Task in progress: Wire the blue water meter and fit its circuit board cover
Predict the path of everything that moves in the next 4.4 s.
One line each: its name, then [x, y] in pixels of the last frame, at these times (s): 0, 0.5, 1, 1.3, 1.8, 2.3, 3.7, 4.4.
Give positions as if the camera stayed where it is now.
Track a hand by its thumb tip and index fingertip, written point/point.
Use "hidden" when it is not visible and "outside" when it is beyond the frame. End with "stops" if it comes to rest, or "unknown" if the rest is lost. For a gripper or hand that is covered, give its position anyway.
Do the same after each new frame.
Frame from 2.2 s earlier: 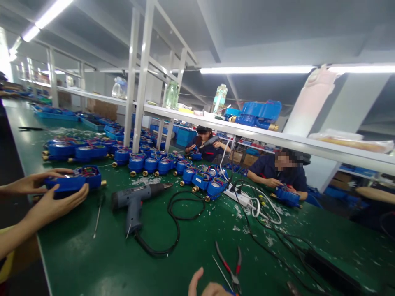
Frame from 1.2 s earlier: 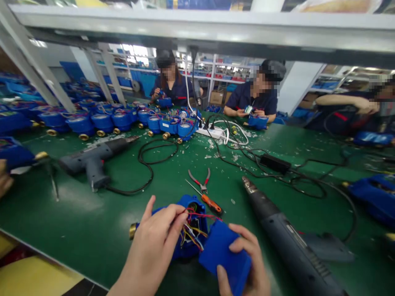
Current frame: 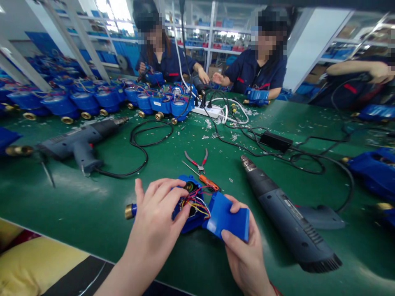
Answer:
blue circuit board cover with LCD: [228, 219] [225, 226] [219, 246] [216, 251] [213, 255] [203, 258] [225, 229] [221, 229]
blue water meter body: [179, 207] [173, 213] [170, 216] [169, 218] [169, 218] [176, 207] [170, 213] [174, 216]
left hand: [184, 200]/[186, 200] [167, 199]/[172, 205] [166, 201]/[167, 206] [160, 198]/[164, 199] [200, 241]/[206, 224] [189, 218]/[193, 239] [183, 226]/[198, 218] [171, 209]/[180, 215]
right hand: [222, 229]/[231, 214] [219, 232]/[230, 223] [221, 249]/[220, 254] [219, 262]/[209, 266] [215, 271]/[200, 281] [208, 278]/outside [223, 248]/[232, 219] [223, 247]/[229, 216]

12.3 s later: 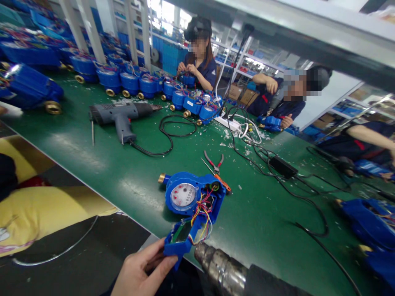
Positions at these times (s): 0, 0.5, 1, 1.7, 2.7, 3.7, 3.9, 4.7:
blue circuit board cover with LCD: [178, 241] [178, 242] [200, 243] [198, 240] [197, 239] [193, 238] [194, 238] [197, 237]
dark gray heat gun: hidden hidden [290, 266] [281, 249] stops
left hand: [174, 257]/[178, 238] [174, 255]/[176, 239] [195, 263]/[182, 256] [185, 255]/[182, 224] [184, 255]/[187, 221] [184, 250]/[179, 219] [185, 253]/[183, 220] [185, 252]/[186, 219]

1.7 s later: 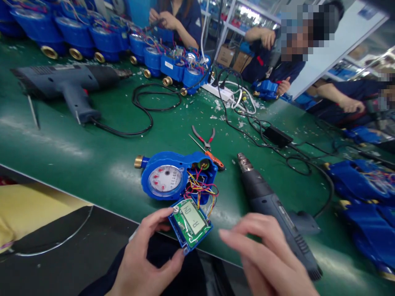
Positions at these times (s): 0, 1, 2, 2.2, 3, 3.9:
right hand: [250, 249]/[227, 237] [202, 215]/[180, 225] unknown

